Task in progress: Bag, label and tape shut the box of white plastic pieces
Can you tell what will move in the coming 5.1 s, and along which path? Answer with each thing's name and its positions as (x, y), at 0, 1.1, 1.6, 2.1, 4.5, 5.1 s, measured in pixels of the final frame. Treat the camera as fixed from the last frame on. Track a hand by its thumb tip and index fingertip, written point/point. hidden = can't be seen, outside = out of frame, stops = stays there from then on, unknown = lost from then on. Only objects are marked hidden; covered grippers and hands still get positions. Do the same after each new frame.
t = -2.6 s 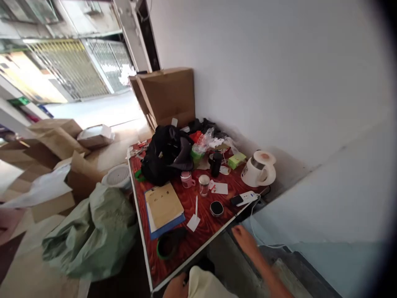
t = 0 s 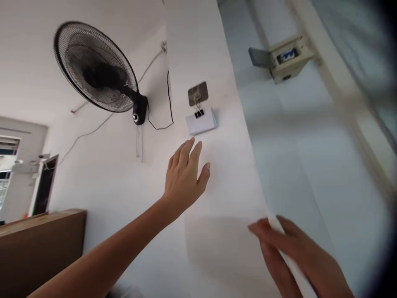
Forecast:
white pen: hidden (216, 110) (227, 230) outside (251, 277) (255, 280)
stack of white paper slips with black binder clip: (201, 123) (194, 114) (173, 201) hidden (215, 226) (213, 227)
left hand: (206, 164)/(201, 144) (199, 132)/(183, 114) (169, 197)/(172, 185) unknown

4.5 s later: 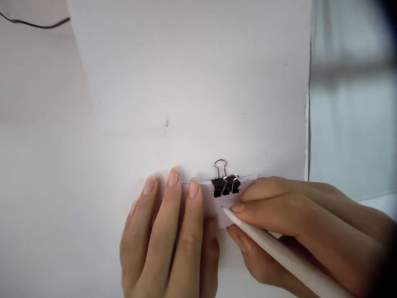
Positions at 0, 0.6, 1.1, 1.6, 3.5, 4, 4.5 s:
white pen: (284, 257) (289, 262) (293, 265) hidden (277, 259) (303, 261) hidden
left hand: (198, 218)/(197, 186) (198, 218)/(200, 188) (197, 220)/(203, 192) (200, 218)/(202, 191) (191, 225)/(196, 187) (201, 224)/(195, 187) (206, 221)/(186, 186)

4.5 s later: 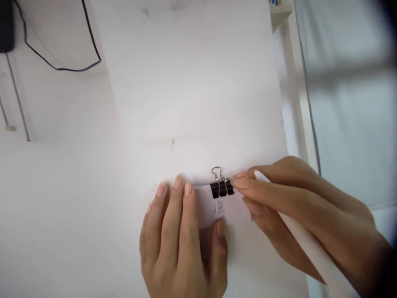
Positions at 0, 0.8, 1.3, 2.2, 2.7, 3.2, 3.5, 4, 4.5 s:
white pen: (304, 242) (300, 260) hidden hidden hidden hidden hidden hidden hidden
stack of white paper slips with black binder clip: (214, 205) (211, 204) outside hidden hidden hidden hidden hidden hidden
left hand: (209, 221)/(190, 188) (205, 214)/(198, 186) unknown
right hand: (246, 192)/(235, 201) (241, 195)/(220, 201) unknown

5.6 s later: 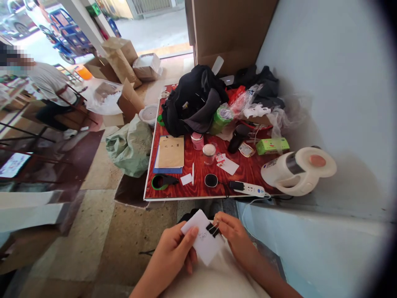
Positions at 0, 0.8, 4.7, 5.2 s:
stack of white paper slips with black binder clip: (203, 236) (207, 225) hidden hidden

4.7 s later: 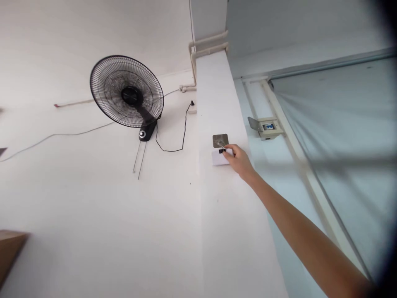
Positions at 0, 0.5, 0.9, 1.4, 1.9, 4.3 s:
right hand: (225, 153)/(224, 148) (226, 157)/(229, 153) outside/(208, 283) unknown

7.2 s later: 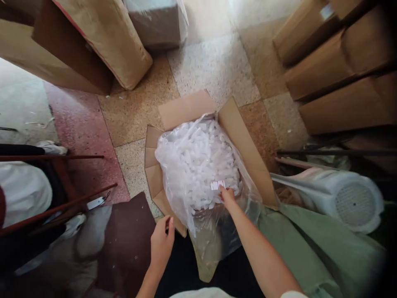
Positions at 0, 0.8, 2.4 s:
white paper label with handwriting: (214, 182) (204, 163) (204, 163)
left hand: (172, 219)/(171, 217) (191, 177)/(191, 180) (185, 160)/(181, 151)

